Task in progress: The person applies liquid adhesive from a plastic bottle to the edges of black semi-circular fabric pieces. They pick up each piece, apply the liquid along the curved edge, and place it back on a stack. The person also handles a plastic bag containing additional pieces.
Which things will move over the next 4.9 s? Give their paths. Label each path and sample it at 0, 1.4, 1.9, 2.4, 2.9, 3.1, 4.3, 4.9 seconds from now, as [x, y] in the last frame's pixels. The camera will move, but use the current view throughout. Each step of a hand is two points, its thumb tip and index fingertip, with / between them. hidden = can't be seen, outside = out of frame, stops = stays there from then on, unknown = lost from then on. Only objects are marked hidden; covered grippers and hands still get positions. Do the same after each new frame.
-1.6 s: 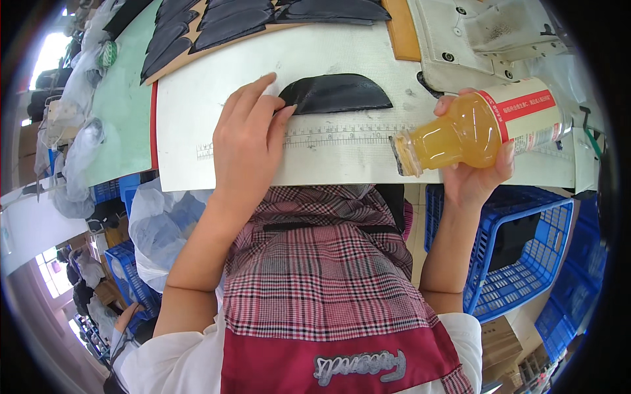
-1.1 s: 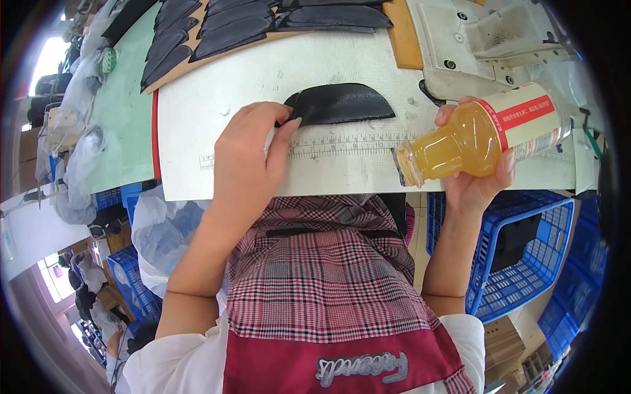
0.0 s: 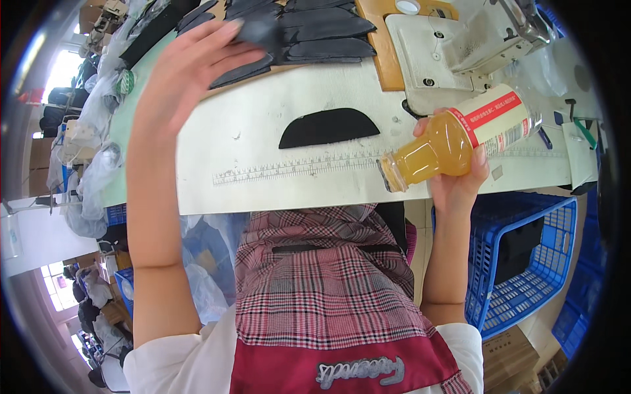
plastic bottle of yellow adhesive: [463, 138] [461, 131] [359, 73] [386, 93] [401, 62] [355, 67] [470, 140] [467, 141]
black semicircular fabric piece: [258, 34] [336, 57] stops
black semicircular fabric piece: [328, 128] [328, 128] [328, 128] [328, 128] [328, 128] [328, 128] [328, 128] [341, 132]
left hand: [228, 25]/[244, 31] [270, 131]/[263, 128] [302, 146]/[297, 143] [304, 147]/[299, 145] [299, 147]/[296, 146] [303, 148]/[299, 146] [298, 150]/[294, 129] [292, 142]/[287, 138]
right hand: [485, 150]/[437, 110] [485, 141]/[442, 103] [314, 127]/[330, 93] [340, 148]/[344, 107] [364, 100]/[384, 66] [315, 127]/[329, 86] [484, 156]/[451, 109] [481, 158]/[446, 113]

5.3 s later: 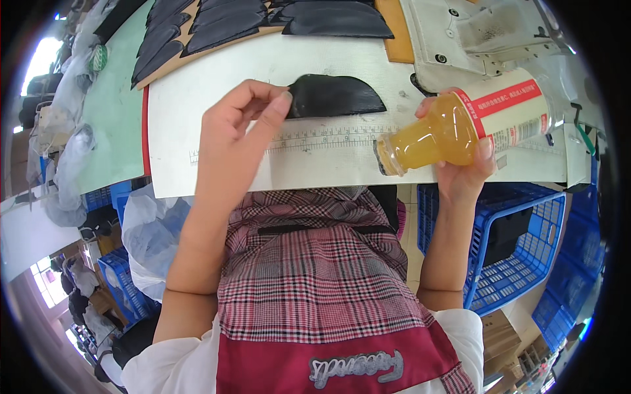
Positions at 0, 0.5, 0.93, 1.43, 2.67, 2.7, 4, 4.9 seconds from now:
plastic bottle of yellow adhesive: [468, 123] [466, 121] [472, 130] [475, 133] [357, 39] [351, 40] [334, 27] [474, 127]
black semicircular fabric piece: [333, 97] [230, 40] outside outside hidden hidden hidden hidden
left hand: [283, 100]/[284, 103] [159, 43]/[176, 44] outside outside [280, 120]/[274, 115] [281, 120]/[274, 115] [279, 123]/[274, 120] [298, 100]/[302, 77]
right hand: [490, 146]/[442, 90] [475, 143]/[435, 96] [479, 156]/[449, 111] [482, 159]/[453, 114] [298, 102]/[314, 61] [294, 103]/[310, 63] [275, 107]/[295, 55] [487, 148]/[453, 97]

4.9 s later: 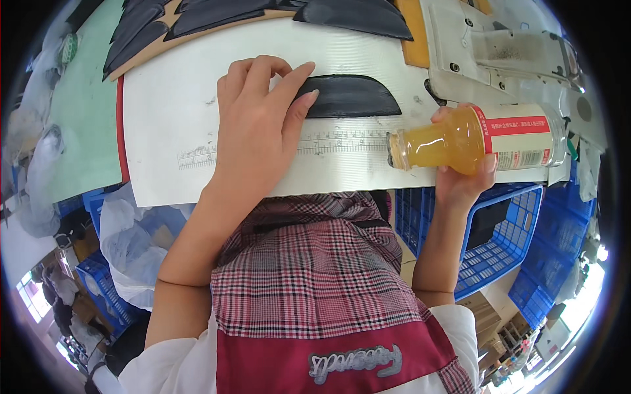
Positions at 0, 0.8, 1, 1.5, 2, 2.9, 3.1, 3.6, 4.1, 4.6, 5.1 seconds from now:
plastic bottle of yellow adhesive: [480, 138] [480, 141] [478, 141] [471, 137] [443, 117] [438, 114] [439, 115] [438, 114] [434, 110] [435, 111] [429, 107]
black semicircular fabric piece: [348, 97] [348, 97] [357, 96] [355, 90] [352, 95] [340, 101] [333, 98] [326, 103] [315, 106] [310, 125] [286, 68]
left hand: [306, 95]/[310, 70] [343, 115]/[345, 77] [348, 119]/[352, 81] [342, 100]/[342, 86] [354, 65]/[345, 59] [364, 56]/[345, 72] [356, 48]/[331, 68] [335, 69]/[321, 77] [299, 71]/[304, 73] [296, 86]/[307, 80] [254, 59]/[247, 56]
right hand: [494, 161]/[459, 104] [492, 168]/[460, 102] [496, 169]/[459, 102] [493, 158]/[439, 104] [457, 118]/[413, 101] [437, 133]/[397, 102] [434, 133]/[404, 110] [433, 137]/[395, 101] [428, 134]/[392, 103] [428, 135]/[393, 105] [420, 122]/[387, 110]

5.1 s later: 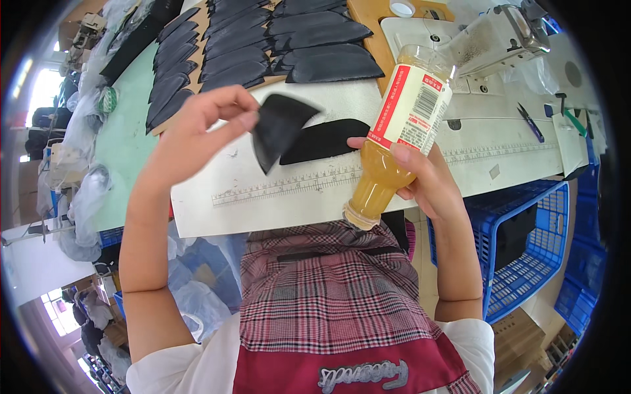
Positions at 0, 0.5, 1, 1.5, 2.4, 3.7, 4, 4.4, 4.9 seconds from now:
plastic bottle of yellow adhesive: [402, 133] [403, 135] [407, 142] [409, 144] [427, 138] [421, 82] [448, 80] [370, 73] [500, 118]
black semicircular fabric piece: [279, 126] [182, 106] outside [248, 2] hidden hidden hidden hidden hidden
left hand: [255, 123]/[251, 121] [186, 84]/[186, 91] outside [231, 2]/[228, 4] [254, 97]/[247, 98] [301, 155]/[295, 154] [298, 156]/[292, 156] [299, 158]/[294, 157] [286, 158]/[285, 153]
right hand: [389, 148]/[372, 144] [394, 153]/[378, 137] [402, 169]/[385, 149] [403, 173]/[386, 151] [446, 140]/[399, 128] [370, 136]/[388, 95] [397, 111]/[413, 80] [323, 132]/[338, 97] [491, 126]/[485, 93]

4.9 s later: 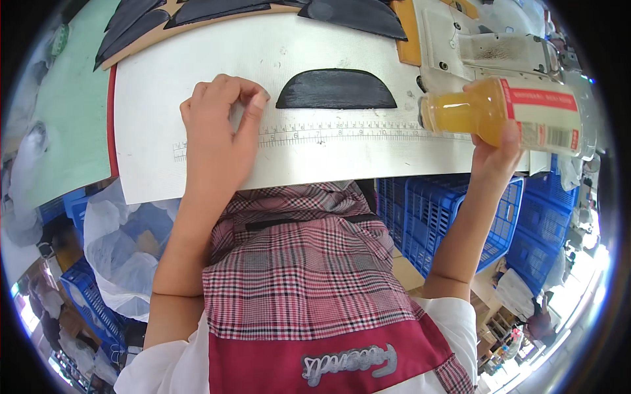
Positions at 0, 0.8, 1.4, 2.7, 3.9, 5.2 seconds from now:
plastic bottle of yellow adhesive: [505, 114] [472, 132] [471, 133] [427, 113] [416, 113] [411, 109]
black semicircular fabric piece: [336, 91] [336, 91] [336, 91] [328, 94] [330, 104] [169, 72]
left hand: [264, 104]/[262, 99] [293, 90]/[295, 76] [324, 114]/[321, 80] [334, 124]/[329, 92] [276, 95]/[281, 85] [109, 58]/[126, 60]
right hand: [501, 119]/[490, 86] [497, 153]/[453, 98] [501, 154]/[454, 96] [455, 108]/[398, 93] [431, 108]/[390, 107] [427, 105]/[376, 106]

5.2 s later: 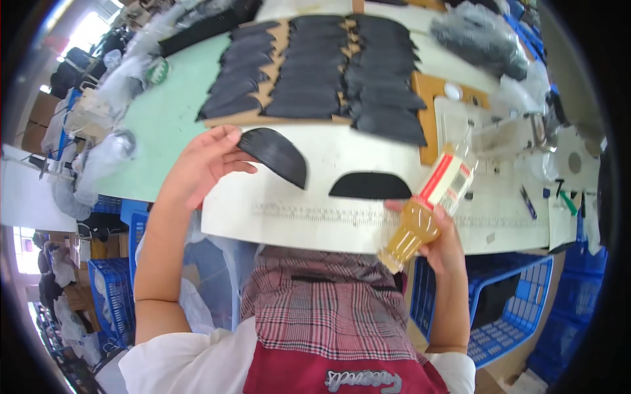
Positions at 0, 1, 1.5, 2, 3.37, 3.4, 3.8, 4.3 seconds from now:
plastic bottle of yellow adhesive: [432, 202] [443, 199] [457, 180] [407, 146] [451, 144] [458, 146] [489, 214] [469, 220]
black semicircular fabric piece: [276, 156] [319, 46] hidden hidden hidden hidden hidden hidden
left hand: [236, 129]/[245, 134] [288, 45]/[282, 46] [319, 185]/[314, 180] [337, 192]/[332, 188] [333, 196]/[329, 194] [333, 196]/[329, 194] [332, 191]/[333, 175] [340, 185]/[340, 171]
right hand: [441, 199]/[409, 200] [461, 210]/[418, 199] [473, 183]/[441, 160] [349, 191]/[367, 161] [396, 181]/[415, 150] [410, 183]/[430, 152] [502, 227]/[479, 188] [485, 236]/[460, 191]

